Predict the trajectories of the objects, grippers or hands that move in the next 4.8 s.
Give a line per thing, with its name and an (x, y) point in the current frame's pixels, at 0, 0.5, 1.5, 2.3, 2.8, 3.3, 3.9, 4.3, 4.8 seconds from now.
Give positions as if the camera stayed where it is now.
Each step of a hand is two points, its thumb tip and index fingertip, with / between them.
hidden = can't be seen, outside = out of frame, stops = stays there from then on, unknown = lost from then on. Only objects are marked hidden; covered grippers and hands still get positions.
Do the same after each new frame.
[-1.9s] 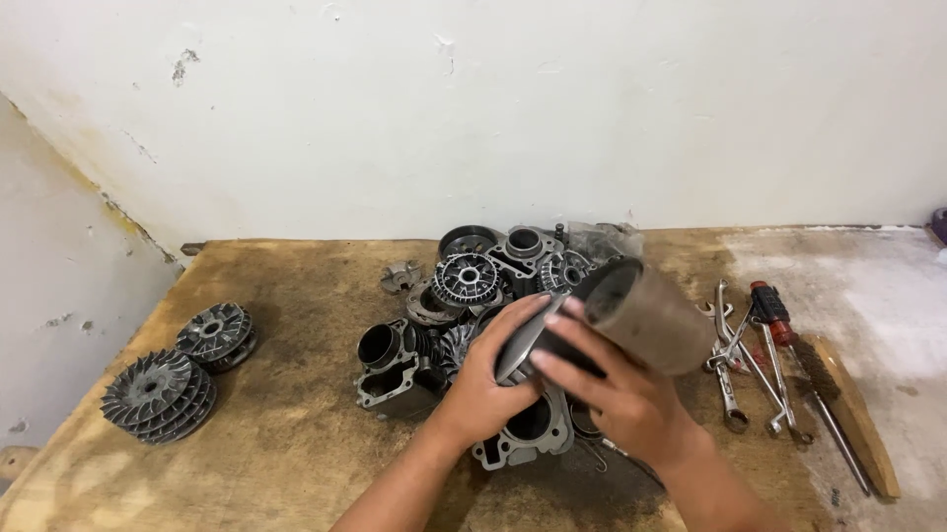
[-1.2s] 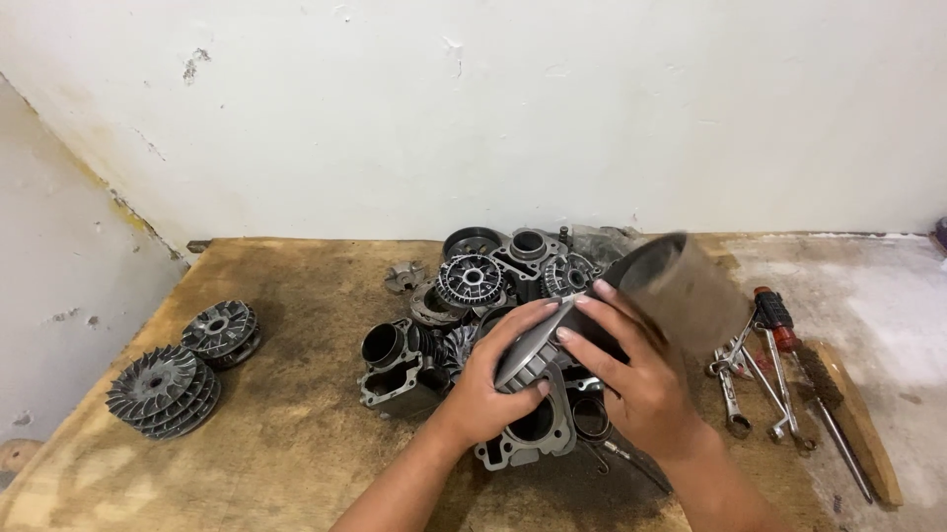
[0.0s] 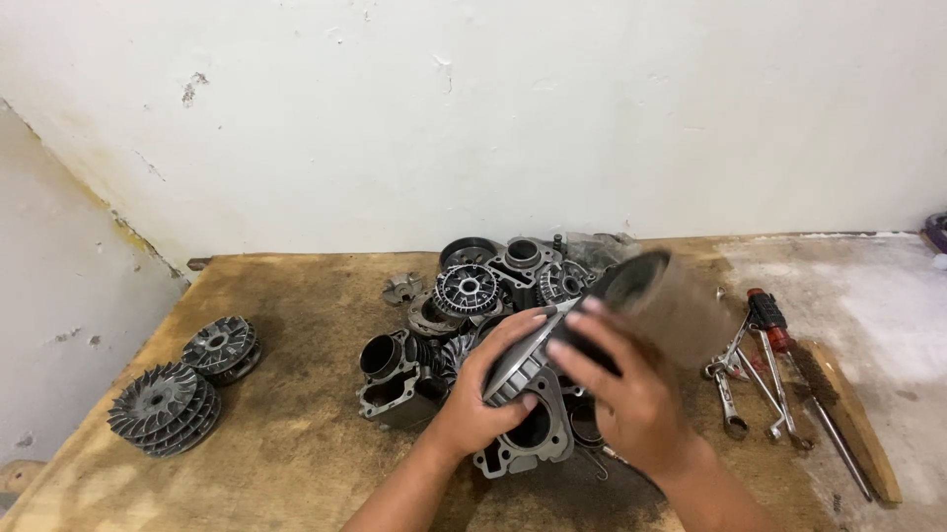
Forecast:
round ribbed metal variator pulley: (524, 362) (523, 360) (508, 379) (496, 383) (488, 379) (486, 377) (486, 373) stops
brown curled sandpaper roll: (661, 310) (654, 292) (633, 319) (621, 321) (620, 344) (626, 348) (611, 372) (614, 352) (605, 383)
left hand: (537, 405)/(545, 320) (539, 404)/(547, 321) (478, 359)/(488, 333) (484, 374)/(469, 326) (477, 370)/(463, 329) (476, 372)/(456, 330) (475, 375)/(442, 339) (472, 378)/(434, 344) (481, 377)/(445, 326)
right hand: (577, 354)/(550, 350) (579, 361)/(552, 342) (579, 381)/(554, 343) (570, 365)/(538, 357) (553, 403)/(531, 402) (563, 387)/(527, 388) (550, 400)/(518, 396) (547, 409)/(520, 402) (545, 405)/(518, 406)

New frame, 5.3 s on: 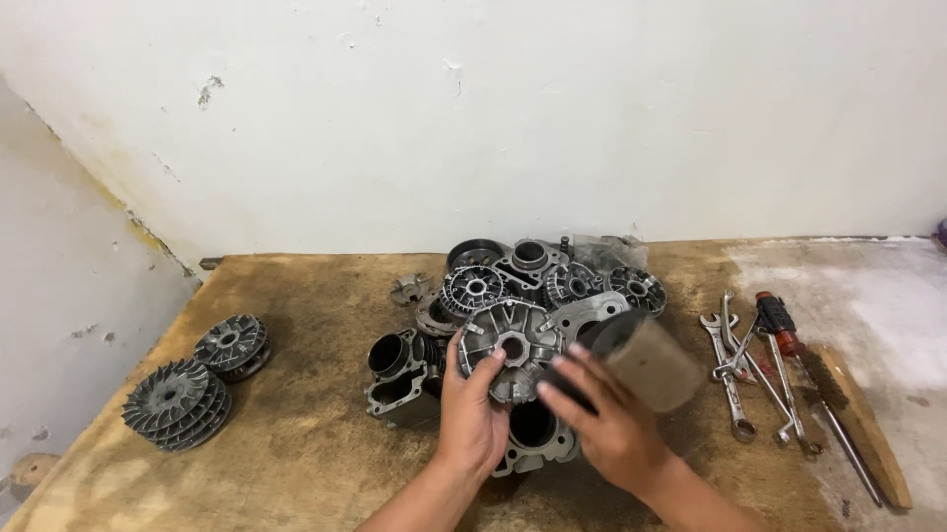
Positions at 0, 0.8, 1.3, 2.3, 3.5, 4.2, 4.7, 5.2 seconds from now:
round ribbed metal variator pulley: (512, 350) (505, 357) (505, 363) (507, 377) (510, 380) (517, 392) stops
brown curled sandpaper roll: (641, 362) (605, 377) (621, 360) (608, 381) (606, 370) (604, 384) (602, 373) (594, 393)
left hand: (504, 358)/(476, 321) (493, 367)/(481, 345) (482, 370)/(497, 358) (448, 366)/(509, 352) (454, 368)/(508, 362) (474, 379)/(535, 371) (474, 382)/(536, 366) (477, 381)/(542, 365)
right hand: (567, 390)/(540, 384) (550, 412)/(533, 393) (572, 393)/(537, 395) (539, 428)/(520, 416) (533, 421)/(511, 405) (539, 421)/(512, 413) (549, 433)/(520, 417) (545, 433)/(513, 423)

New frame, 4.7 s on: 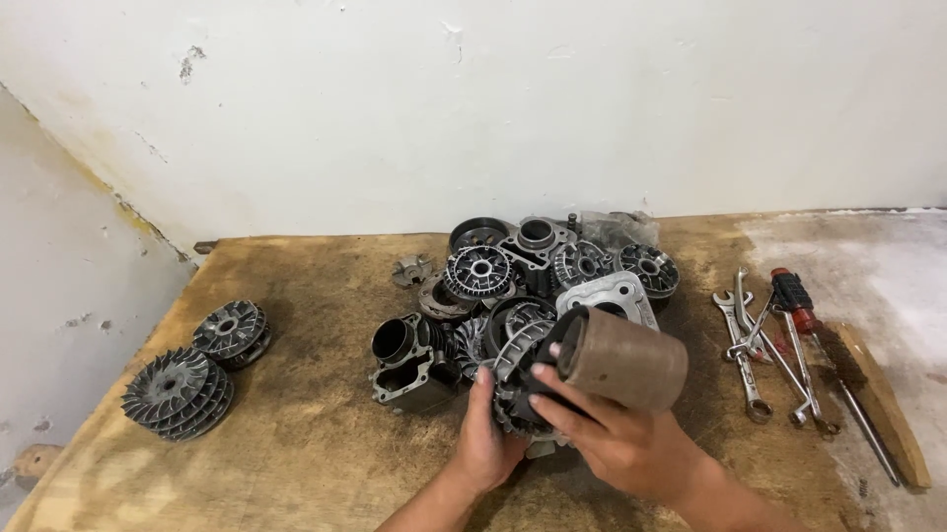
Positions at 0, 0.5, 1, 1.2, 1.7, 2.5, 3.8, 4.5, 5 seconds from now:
round ribbed metal variator pulley: (527, 377) (529, 381) (529, 381) (529, 382) (535, 389) (548, 423) (551, 423) (555, 417) (551, 410)
brown curled sandpaper roll: (617, 359) (608, 380) (619, 356) (609, 383) (644, 331) (641, 358) (658, 377) (672, 358) (654, 340)
left hand: (483, 370)/(547, 352) (486, 369)/(553, 351) (486, 364)/(553, 355) (487, 362)/(562, 350) (480, 360)/(542, 366) (489, 357)/(566, 372) (502, 371)/(566, 370) (514, 393)/(565, 386) (507, 391)/(561, 377)
right hand: (561, 421)/(532, 406) (557, 421)/(524, 412) (570, 406)/(539, 392) (554, 423)/(527, 417) (591, 378)/(563, 372) (599, 418)/(554, 386) (583, 418)/(553, 381) (580, 424)/(555, 383) (581, 430)/(556, 386)

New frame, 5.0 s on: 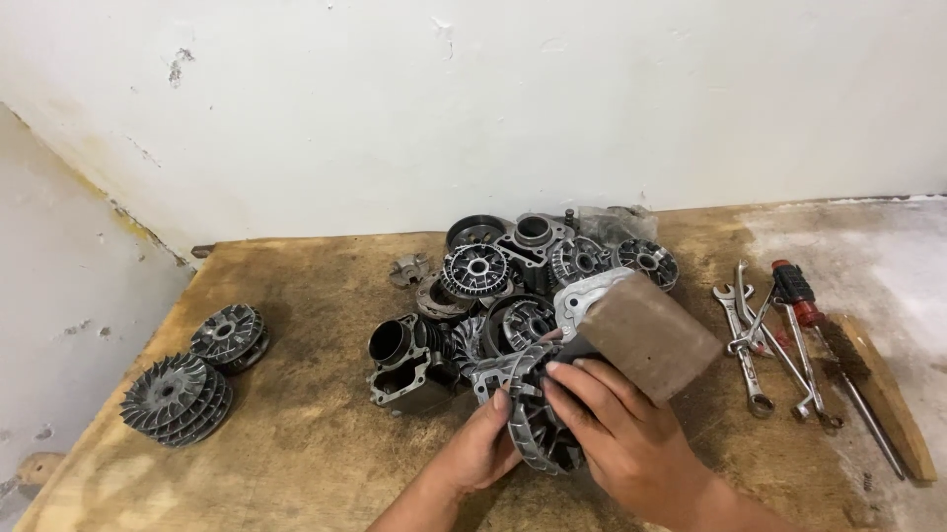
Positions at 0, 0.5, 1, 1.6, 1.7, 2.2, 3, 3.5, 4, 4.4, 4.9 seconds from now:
round ribbed metal variator pulley: (546, 408) (539, 403) (535, 393) (534, 395) (530, 392) (532, 393) (533, 391) (529, 389) (524, 382) (517, 377) (515, 377)
brown curled sandpaper roll: (647, 335) (636, 342) (639, 364) (642, 370) (622, 380) (637, 367) (686, 355) (616, 335) (627, 365) (612, 363) (596, 340)
left hand: (501, 390)/(555, 374) (489, 388)/(553, 381) (506, 416)/(541, 324) (505, 433)/(541, 322) (505, 431)/(537, 320) (500, 428)/(541, 319) (473, 418)/(534, 338) (462, 397)/(533, 370) (467, 396)/(530, 369) (471, 410)/(519, 317) (457, 402)/(521, 336)
right hand: (574, 428)/(548, 384) (580, 427)/(553, 397) (567, 445)/(539, 412) (575, 453)/(540, 417) (561, 458)/(531, 435) (566, 454)/(537, 419) (591, 422)/(571, 405) (573, 452)/(540, 416) (582, 457)/(547, 430) (581, 463)/(547, 429) (584, 451)/(551, 422)

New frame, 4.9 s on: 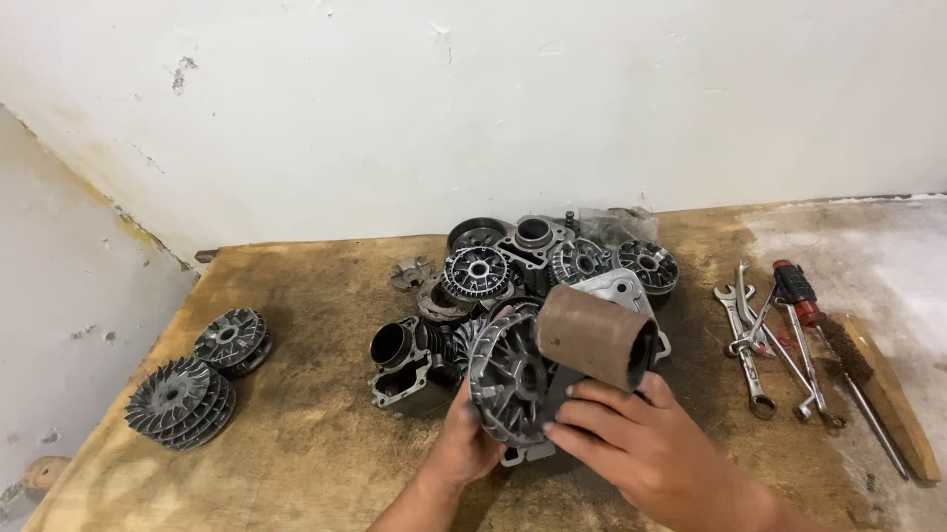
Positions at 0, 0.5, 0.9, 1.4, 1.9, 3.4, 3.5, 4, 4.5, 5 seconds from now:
round ribbed metal variator pulley: (515, 378) (512, 383) (507, 381) (500, 377) (504, 380) (498, 376) (499, 376) (504, 374) (494, 370) (497, 371)
brown curled sandpaper roll: (595, 340) (603, 342) (605, 342) (594, 345) (586, 353) (584, 347) (573, 357) (604, 324) (575, 352) (600, 342)
left hand: (457, 403)/(521, 337) (437, 380)/(518, 350) (434, 378)/(511, 341) (430, 370)/(508, 337) (432, 366)/(512, 333) (432, 363)/(515, 348) (432, 362)/(511, 342) (431, 358)/(516, 342) (426, 353)/(509, 331) (427, 349)/(504, 325)
right hand: (584, 452)/(551, 422) (578, 451)/(548, 412) (568, 451)/(542, 411) (573, 455)/(541, 417) (565, 455)/(536, 416) (571, 430)/(543, 416) (572, 434)/(545, 420) (574, 415)/(546, 394) (559, 431)/(534, 415) (571, 409)/(547, 394)

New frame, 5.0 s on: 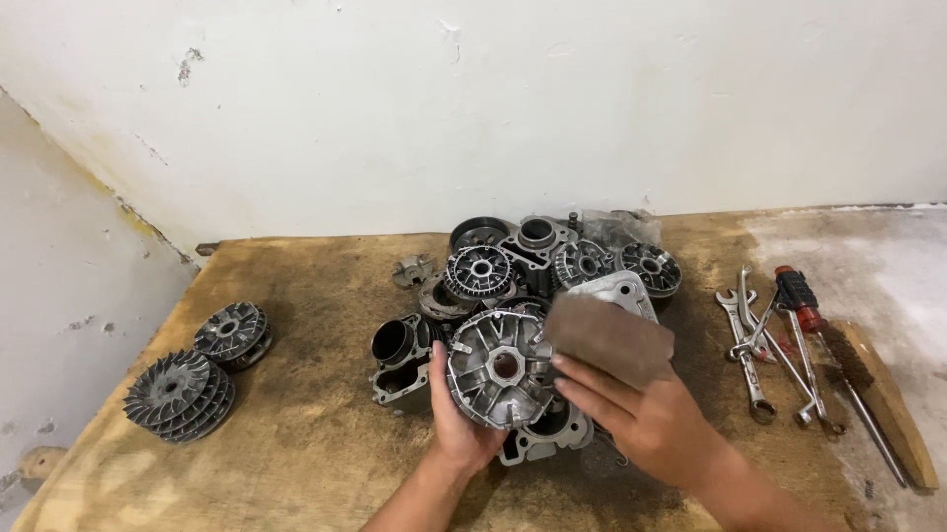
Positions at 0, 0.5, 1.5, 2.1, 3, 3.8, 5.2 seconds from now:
round ribbed metal variator pulley: (503, 366) (507, 368) (507, 368) (514, 375) (517, 369) (493, 345) (497, 302)
brown curled sandpaper roll: (608, 340) (593, 351) (596, 345) (616, 311) (589, 334) (580, 275) (621, 253)
left hand: (434, 343)/(511, 321) (440, 337)/(525, 335) (443, 338)/(522, 332) (452, 345)/(528, 346) (458, 345)/(524, 328) (435, 337)/(494, 306) (436, 285)/(498, 252)
right hand: (577, 406)/(554, 391) (576, 410)/(555, 378) (586, 414)/(552, 394) (595, 399)/(563, 380) (591, 408)/(565, 386) (561, 375)/(539, 338) (557, 348)/(529, 319)

